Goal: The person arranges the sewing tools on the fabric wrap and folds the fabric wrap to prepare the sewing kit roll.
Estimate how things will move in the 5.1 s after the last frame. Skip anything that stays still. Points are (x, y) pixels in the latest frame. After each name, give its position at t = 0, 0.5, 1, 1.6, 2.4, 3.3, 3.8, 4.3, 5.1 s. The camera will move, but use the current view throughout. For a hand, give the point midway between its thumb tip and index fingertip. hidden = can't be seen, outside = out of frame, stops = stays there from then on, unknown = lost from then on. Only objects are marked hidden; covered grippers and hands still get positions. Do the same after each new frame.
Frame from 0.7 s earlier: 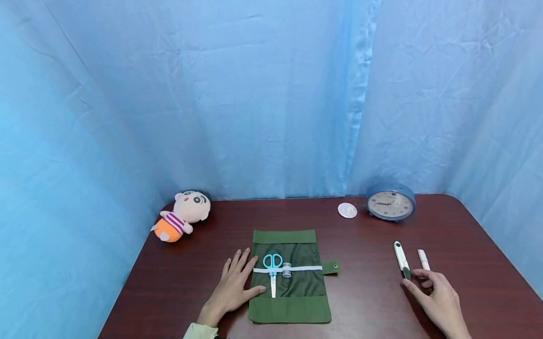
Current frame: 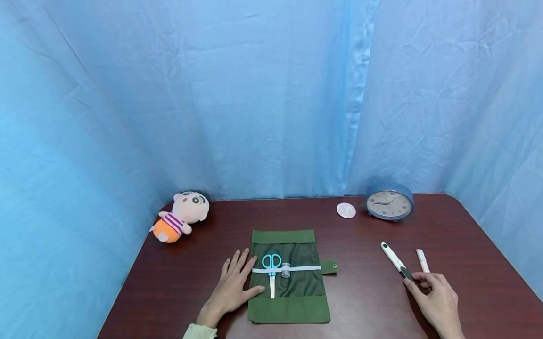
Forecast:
white and black thread snips: (396, 262) (399, 262) (402, 260) (407, 258) (404, 247) (380, 240) (357, 239) (334, 241) (313, 251)
right hand: (412, 278) (417, 272) (425, 269) (429, 257) (424, 238) (399, 230) (376, 227) (351, 228) (329, 236)

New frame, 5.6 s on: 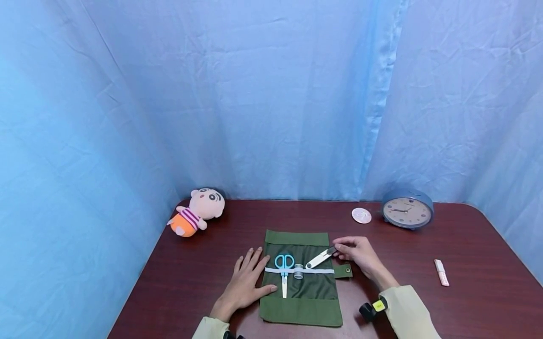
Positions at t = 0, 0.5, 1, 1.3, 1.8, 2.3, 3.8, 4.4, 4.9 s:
white and black thread snips: (322, 258) (320, 257) (320, 256) (319, 258) (319, 257) (319, 256) (315, 256) (313, 257) (310, 259)
right hand: (338, 243) (334, 243) (334, 242) (334, 245) (333, 244) (332, 242) (322, 237) (318, 234) (314, 237)

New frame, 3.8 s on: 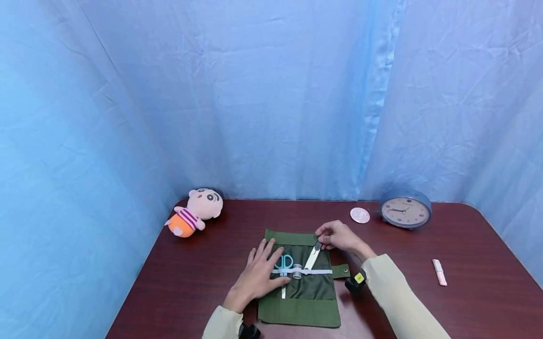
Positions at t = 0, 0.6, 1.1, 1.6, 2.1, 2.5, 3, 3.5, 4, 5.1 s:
white and black thread snips: (313, 256) (311, 257) (309, 259) (308, 265) (307, 270) (308, 275) stops
right hand: (320, 237) (317, 234) (312, 237) (309, 242) (308, 247) (308, 251) (307, 252) (315, 242) (340, 238) (412, 249)

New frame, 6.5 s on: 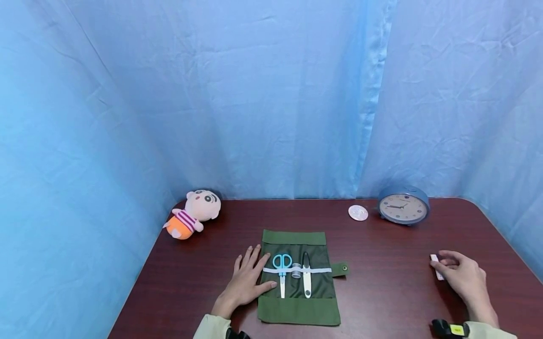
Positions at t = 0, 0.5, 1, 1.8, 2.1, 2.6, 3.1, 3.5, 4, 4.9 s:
small white tube: (437, 267) (439, 267) (437, 262) (418, 258) (405, 255) (376, 247) (350, 244) (334, 244) (322, 249) (320, 255)
right hand: (438, 253) (437, 252) (437, 249) (415, 247) (403, 243) (376, 238) (352, 236) (335, 237) (324, 243) (323, 247)

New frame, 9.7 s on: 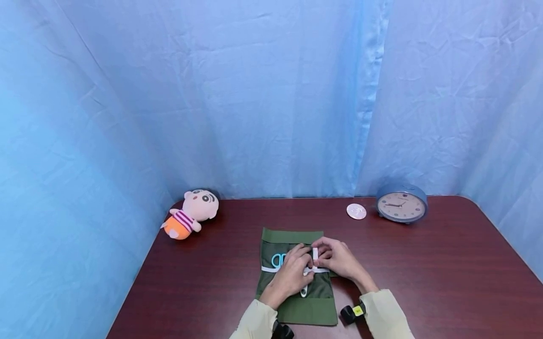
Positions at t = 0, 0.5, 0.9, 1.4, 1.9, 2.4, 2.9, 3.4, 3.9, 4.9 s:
left hand: (315, 267) (313, 263) (295, 252) (282, 258) (278, 265) unknown
right hand: (316, 253) (317, 249) (316, 249) (316, 250) (316, 250) (316, 251) (315, 254) (315, 255) (314, 255) (326, 283)

